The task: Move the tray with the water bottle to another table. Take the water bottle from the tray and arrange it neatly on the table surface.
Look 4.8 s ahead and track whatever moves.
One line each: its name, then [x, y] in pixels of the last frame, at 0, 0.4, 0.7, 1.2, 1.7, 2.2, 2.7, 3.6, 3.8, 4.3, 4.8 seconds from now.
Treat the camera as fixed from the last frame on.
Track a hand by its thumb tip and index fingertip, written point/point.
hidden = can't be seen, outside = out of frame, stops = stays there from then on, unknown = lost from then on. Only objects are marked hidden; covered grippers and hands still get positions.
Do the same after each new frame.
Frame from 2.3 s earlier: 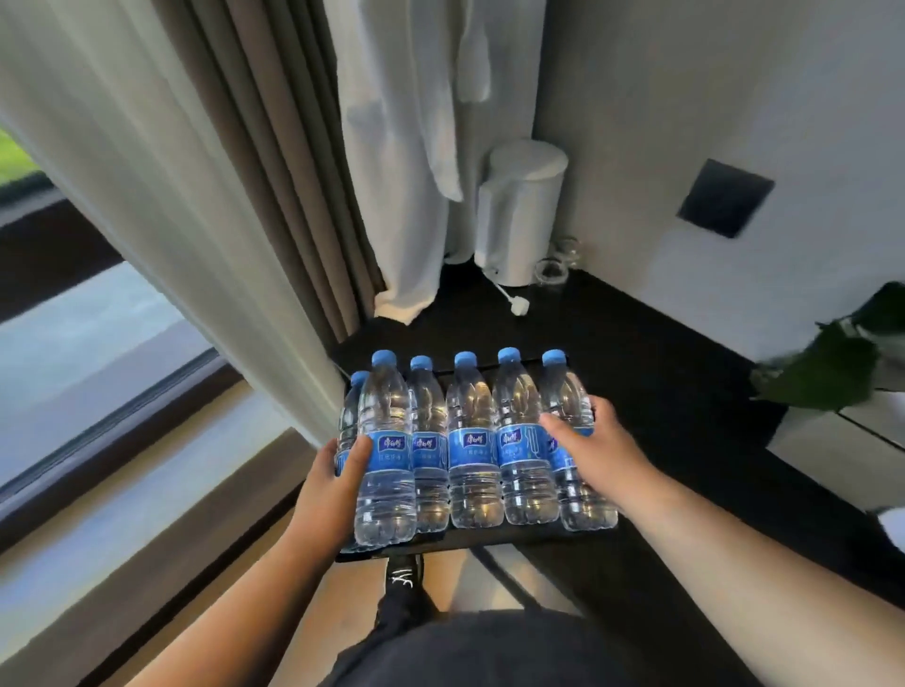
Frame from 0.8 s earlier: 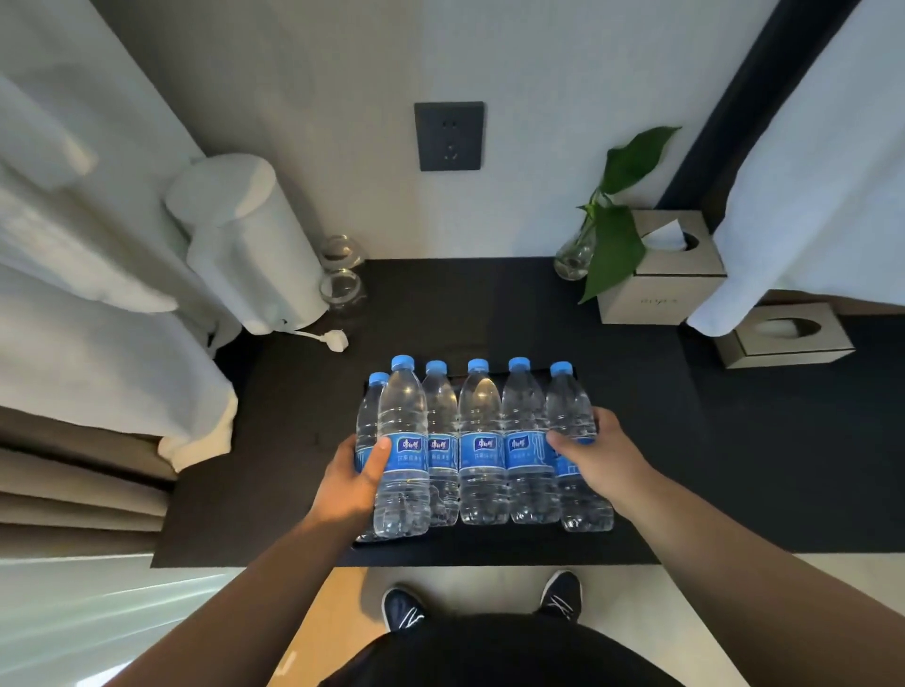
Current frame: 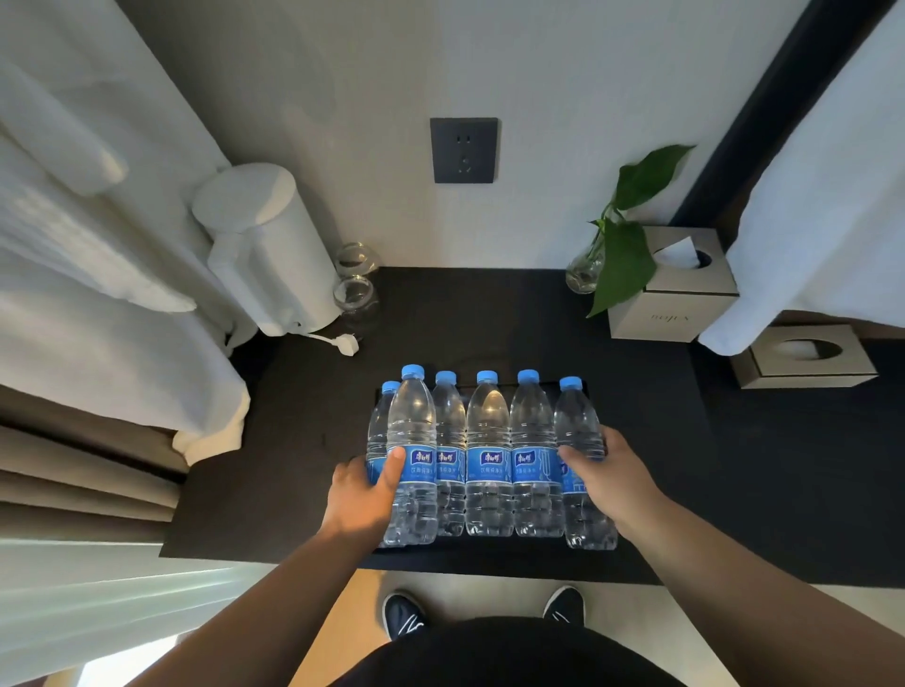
water bottle with blue cap: [379, 453] [381, 459] [379, 466] [382, 470] [385, 471] [374, 467] [379, 444] [380, 318] [379, 292] [395, 253] [398, 256]
water bottle with blue cap: [413, 460] [411, 461] [407, 460] [403, 461] [398, 459] [403, 472] [415, 454] [416, 321] [412, 290] [427, 250] [438, 256]
left hand: [396, 445]/[397, 460] [396, 443]/[401, 462] [395, 435]/[394, 459] [386, 412]/[375, 432] [403, 398]/[387, 423] [383, 384]/[385, 404] [386, 361]/[391, 381] [392, 260]/[390, 259] [393, 252]/[391, 240] [406, 223]/[399, 212] [412, 279]/[393, 261]
right hand: [561, 446]/[580, 433] [561, 451]/[584, 446] [557, 437]/[598, 418] [431, 401]/[445, 396] [383, 392]/[417, 413] [409, 378]/[425, 399] [420, 351]/[437, 385] [423, 253]/[433, 268] [426, 240]/[428, 246] [437, 224]/[440, 215] [445, 287]/[462, 272]

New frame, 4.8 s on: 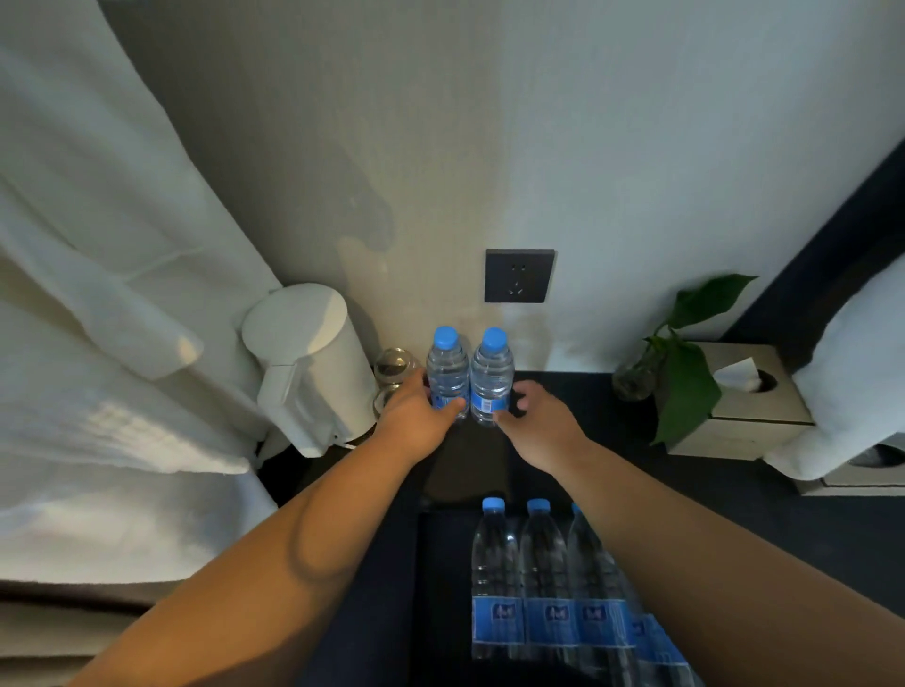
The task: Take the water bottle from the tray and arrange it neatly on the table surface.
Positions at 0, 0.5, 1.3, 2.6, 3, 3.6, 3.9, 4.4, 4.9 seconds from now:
water bottle with blue cap: [496, 602] [499, 610] [480, 617] [475, 491] [448, 439] [443, 419] [446, 422] [456, 420] [456, 420]
water bottle with blue cap: [547, 603] [552, 609] [543, 624] [533, 478] [531, 430] [531, 389] [533, 389] [540, 384] [540, 384]
left hand: [460, 399]/[439, 376] [499, 511]/[478, 524] [492, 514]/[478, 540] [481, 409]/[469, 417] [452, 395]/[443, 399] [450, 385]/[437, 377] [460, 385]/[438, 380] [474, 463]/[454, 465] [580, 535]/[554, 544]
right hand: [495, 407]/[510, 387] [524, 496]/[535, 483] [503, 526]/[530, 532] [520, 396]/[544, 411] [524, 371]/[542, 380] [536, 348]/[544, 343] [535, 364]/[552, 341] [569, 492]/[577, 480] [628, 523]/[639, 507]

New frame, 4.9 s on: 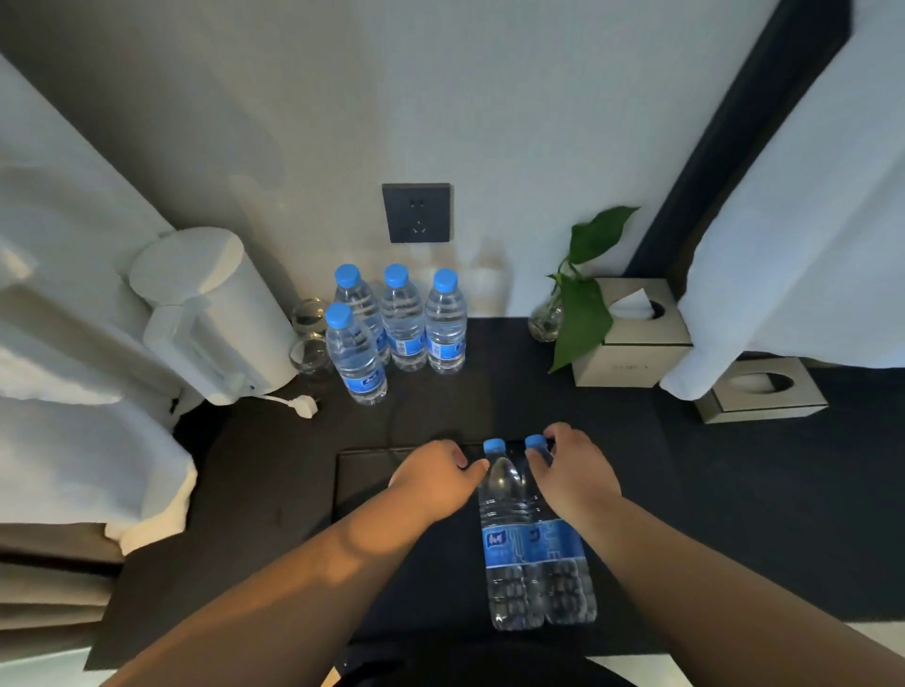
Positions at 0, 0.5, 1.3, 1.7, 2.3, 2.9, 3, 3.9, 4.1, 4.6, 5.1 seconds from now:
water bottle with blue cap: [404, 322] [404, 322] [404, 322] [404, 322] [404, 322] [404, 322] [404, 322] [404, 322] [404, 322] [395, 301] [397, 299]
water bottle with blue cap: [508, 538] [497, 538] [468, 538] [447, 503] [415, 423] [401, 374] [401, 371] [403, 359] stops
water bottle with blue cap: [557, 534] [548, 534] [530, 535] [500, 489] [463, 419] [443, 372] [443, 369] [447, 361] stops
left hand: [485, 459]/[465, 471] [498, 461]/[479, 491] [452, 439]/[442, 463] [439, 409]/[427, 424] [425, 362]/[408, 359] [408, 336]/[388, 333] [410, 334]/[391, 330] [384, 279]/[373, 264] [360, 258]/[354, 248] [359, 280]/[356, 260] [363, 279]/[354, 273]
right hand: [532, 446]/[544, 432] [517, 455]/[542, 473] [474, 460]/[497, 470] [455, 412]/[464, 412] [450, 366]/[451, 354] [436, 338]/[443, 325] [437, 335]/[444, 322] [417, 284]/[421, 288] [402, 272]/[405, 277] [386, 279]/[396, 268] [385, 272]/[398, 268]

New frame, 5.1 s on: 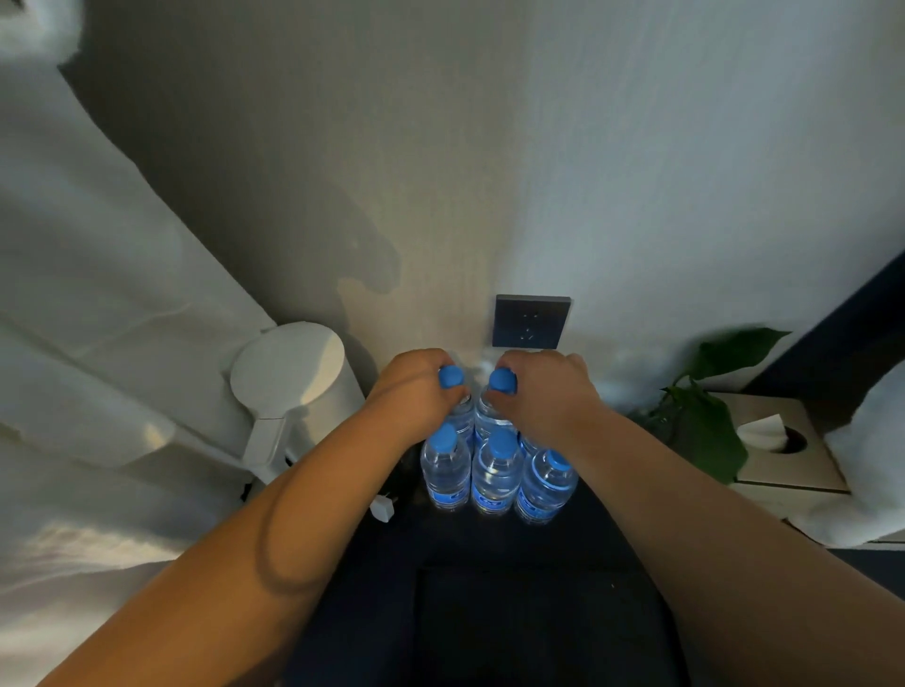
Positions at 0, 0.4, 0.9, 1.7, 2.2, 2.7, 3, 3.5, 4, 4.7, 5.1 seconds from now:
left hand: [463, 387]/[454, 379] [467, 376]/[456, 372] [466, 376]/[464, 362] [463, 381]/[455, 368] [455, 380]/[460, 364] [456, 378]/[463, 356] stops
right hand: [490, 384]/[503, 378] [489, 373]/[501, 364] [494, 372]/[501, 364] [491, 371]/[503, 359] [485, 372]/[506, 359] [492, 369]/[501, 354] [485, 370]/[511, 362] [487, 369]/[498, 355] [506, 376]/[494, 352] [491, 376]/[501, 361] [487, 378]/[504, 362]

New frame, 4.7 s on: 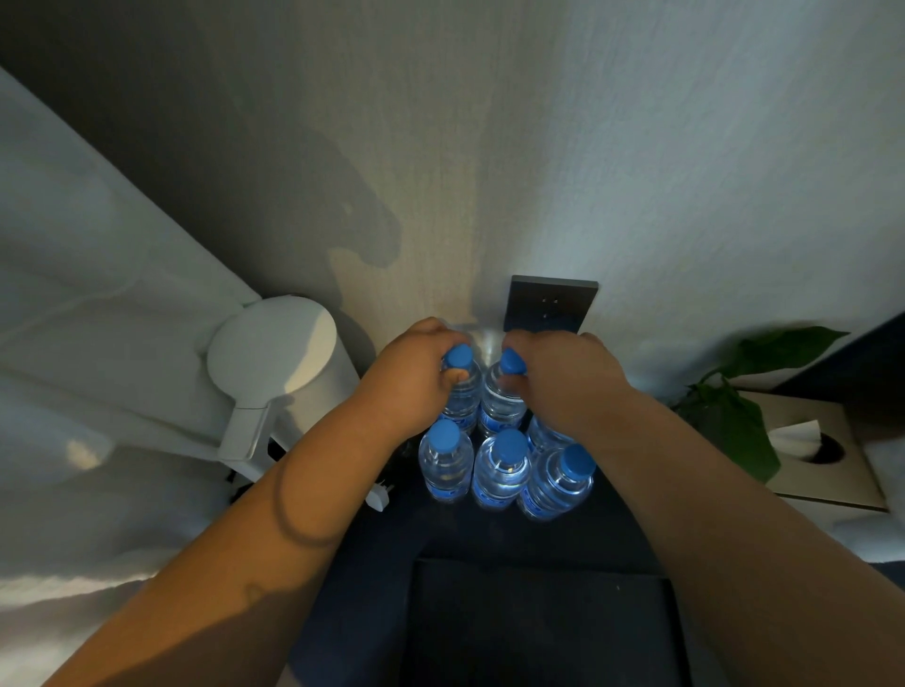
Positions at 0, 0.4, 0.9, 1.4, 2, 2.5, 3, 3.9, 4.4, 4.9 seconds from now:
water bottle with blue cap: [544, 433] [544, 433] [544, 433] [557, 418] [559, 411] [557, 400] stops
left hand: [460, 369]/[470, 346] [458, 368]/[470, 342] [463, 370]/[471, 334] [510, 392]/[523, 350] [515, 394]/[515, 362] stops
right hand: [500, 366]/[512, 348] [495, 368]/[515, 350] [496, 370]/[514, 346] [541, 396]/[562, 362] [562, 380]/[577, 372] [557, 366]/[582, 358] [571, 372]/[571, 350] [552, 365]/[578, 350] [566, 376]/[569, 352] [563, 373]/[569, 351]

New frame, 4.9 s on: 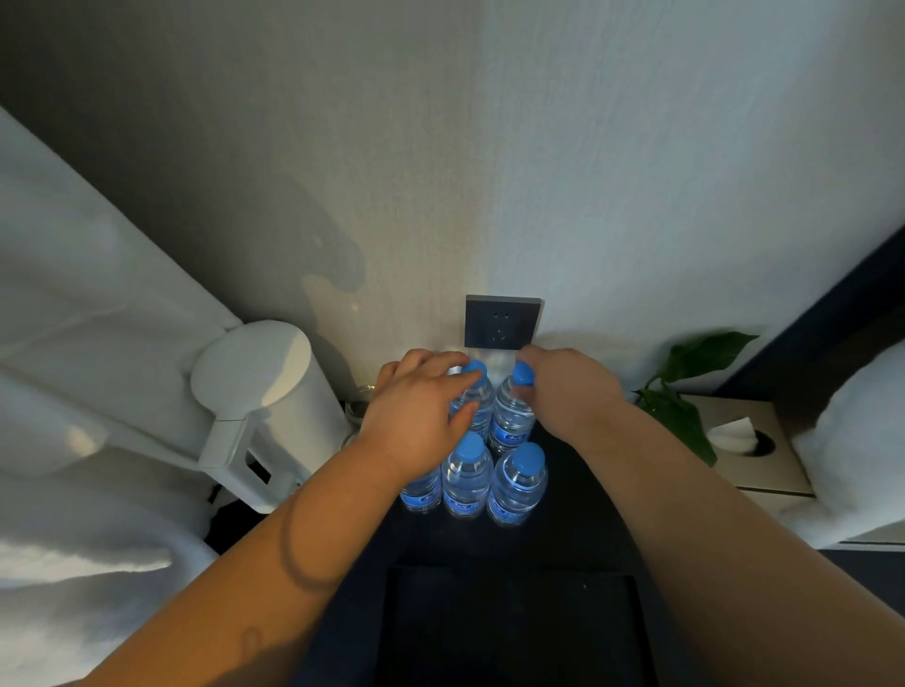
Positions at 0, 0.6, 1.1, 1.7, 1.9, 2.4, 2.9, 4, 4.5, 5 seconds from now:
water bottle with blue cap: [421, 487] [421, 487] [421, 487] [422, 471] stops
water bottle with blue cap: [515, 408] [515, 407] [513, 408] [522, 389] stops
left hand: [470, 402]/[474, 371] [470, 401]/[475, 370] [463, 407]/[465, 372] [419, 445]/[414, 427] [411, 449]/[413, 430] [414, 447]/[408, 432] [399, 460]/[424, 432] [415, 449]/[413, 431] [417, 446]/[410, 431] [415, 447]/[415, 421]
right hand: [517, 381]/[523, 362] [521, 381]/[525, 367] [504, 387]/[523, 360] [463, 432]/[474, 426] [456, 452]/[465, 436] [461, 450]/[468, 444] [476, 453]/[471, 445] [469, 449]/[468, 435] stops

